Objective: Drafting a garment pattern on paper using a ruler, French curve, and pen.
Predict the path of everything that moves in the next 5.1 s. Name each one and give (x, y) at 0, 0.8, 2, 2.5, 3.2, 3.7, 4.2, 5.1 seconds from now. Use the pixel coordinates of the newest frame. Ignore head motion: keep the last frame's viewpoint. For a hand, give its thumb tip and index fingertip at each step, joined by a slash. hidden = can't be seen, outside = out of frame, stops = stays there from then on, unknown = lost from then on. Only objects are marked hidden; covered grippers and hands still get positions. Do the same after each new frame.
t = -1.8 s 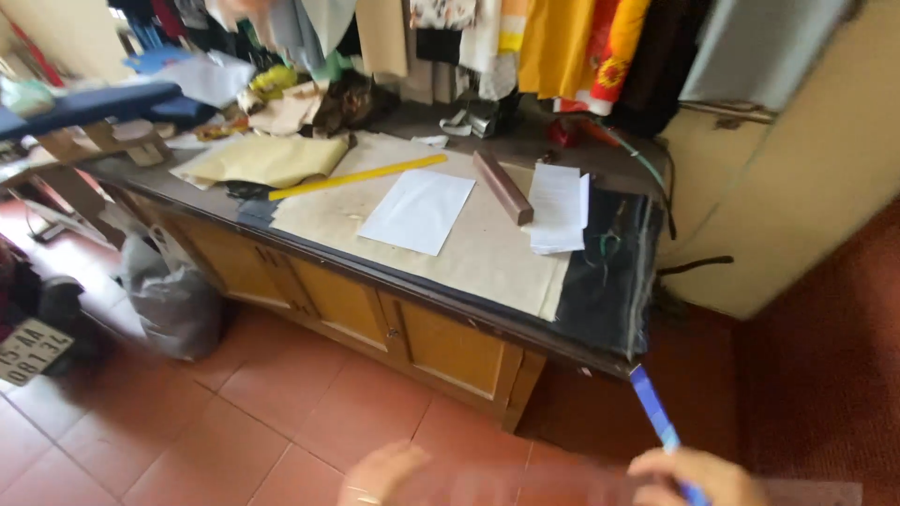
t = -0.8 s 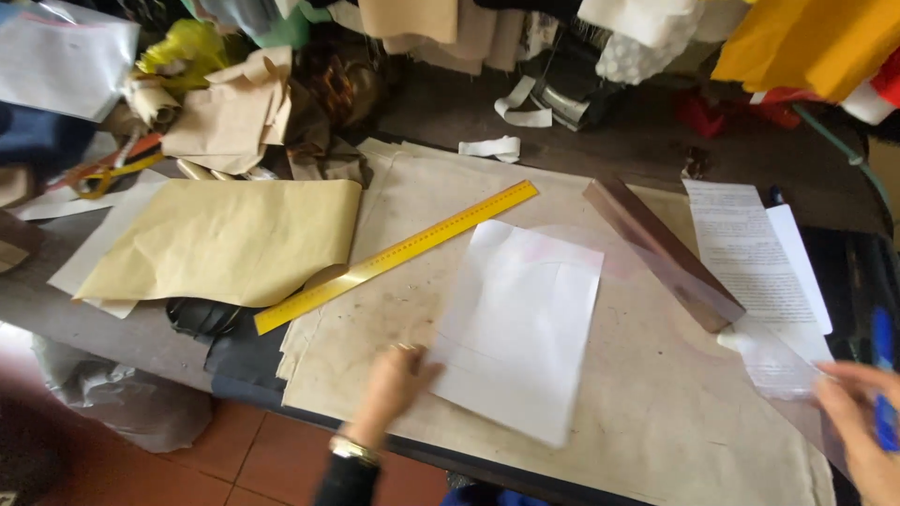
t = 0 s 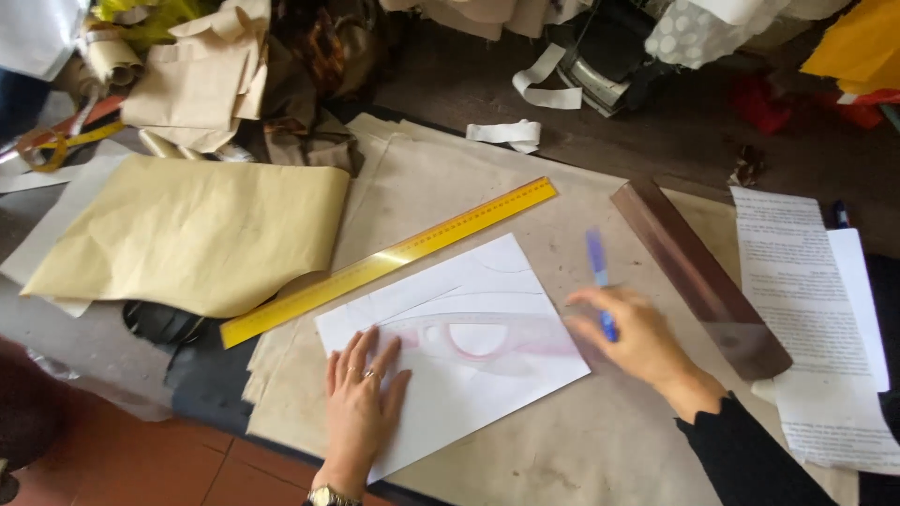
clear pink French curve ruler: (541, 342) (545, 327) (543, 321) (537, 314) (523, 312) (523, 313) (514, 314) (511, 311)
blue ballpoint pen: (602, 285) (641, 292) (631, 301) (618, 293) (601, 288) stops
left hand: (404, 373)/(395, 340) (387, 351)/(385, 330) (454, 352)/(437, 318) (429, 358)/(419, 323) (424, 360)/(403, 326) (446, 358)/(432, 319) (444, 359)/(420, 322) (446, 356)/(421, 319)
right hand: (578, 322)/(576, 297) (611, 346)/(606, 293) (583, 345)/(592, 309) (571, 333)/(580, 304) (556, 330)/(563, 299) stops

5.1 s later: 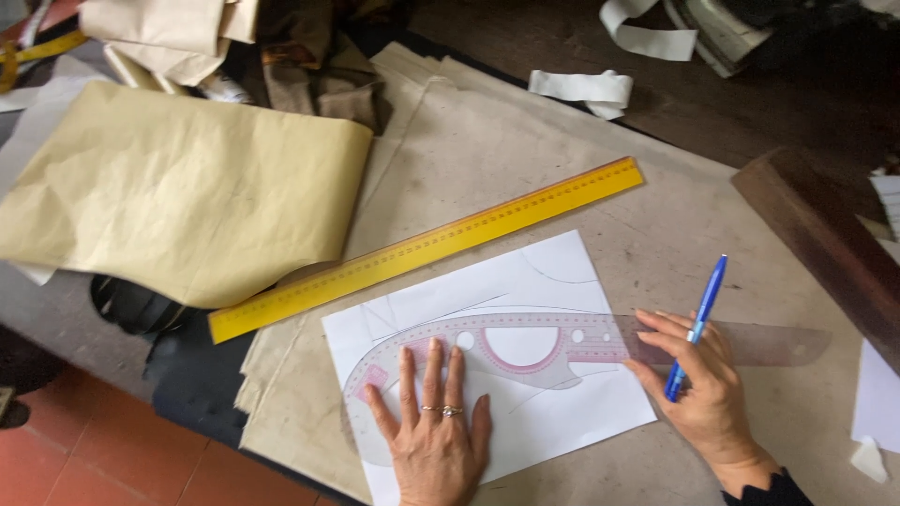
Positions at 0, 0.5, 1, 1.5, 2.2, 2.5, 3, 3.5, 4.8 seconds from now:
left hand: (484, 395)/(457, 349) (485, 391)/(460, 347) (484, 391)/(462, 347) (487, 400)/(462, 352) (488, 401)/(461, 354) (486, 399)/(459, 352) (481, 394)/(455, 349) (478, 390)/(451, 348) (469, 388)/(433, 348)

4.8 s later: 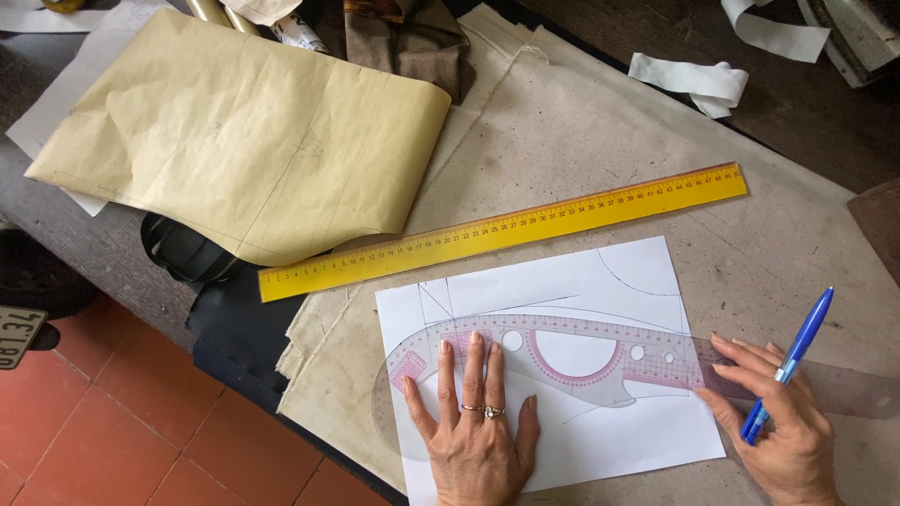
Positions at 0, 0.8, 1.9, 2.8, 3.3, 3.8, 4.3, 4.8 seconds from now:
clear pink French curve ruler: (631, 358) (633, 355) (635, 353) (632, 360) (666, 357) (654, 349) (622, 355) (626, 354)
blue ballpoint pen: (789, 365) (790, 364) (789, 362) (626, 328) (505, 291) (493, 290) (684, 305) (755, 327)
left hand: (529, 393)/(497, 345) (534, 389)/(502, 341) (540, 388)/(502, 334) (554, 388)/(516, 330) (576, 406)/(533, 335) (586, 407)/(541, 349) (577, 409)/(557, 326) (574, 404)/(562, 325)
right hand: (699, 397)/(720, 369) (698, 389)/(719, 368) (697, 392)/(722, 365) (685, 341)/(590, 311) (478, 304)/(477, 299) (467, 302)/(469, 300) (654, 312)/(646, 311) (721, 333)/(714, 328)

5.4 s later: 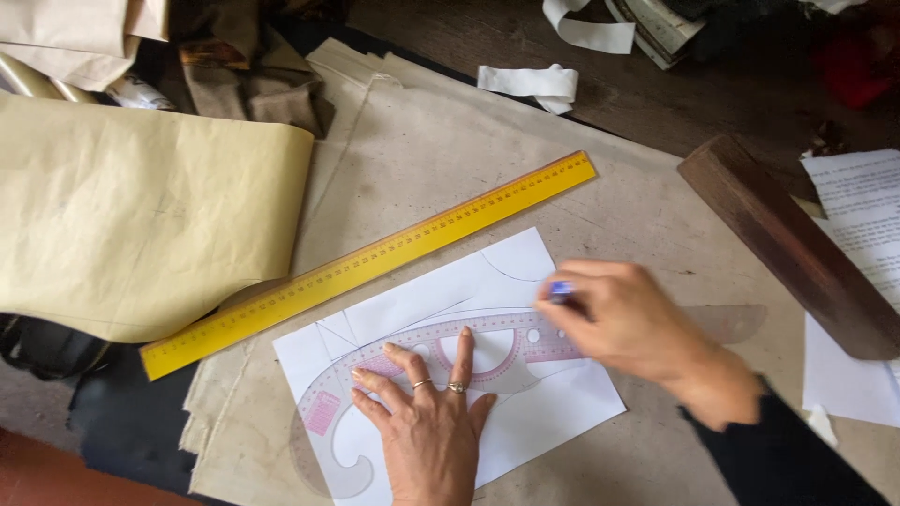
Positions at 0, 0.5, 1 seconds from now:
clear pink French curve ruler: (529, 340) (540, 336) (592, 384)
blue ballpoint pen: (560, 292) (371, 331) (668, 354)
left hand: (493, 397)/(467, 329) (487, 405)/(444, 367) (392, 429)/(394, 406)
right hand: (536, 306)/(546, 313) (351, 359)/(330, 349) (622, 407)/(637, 360)

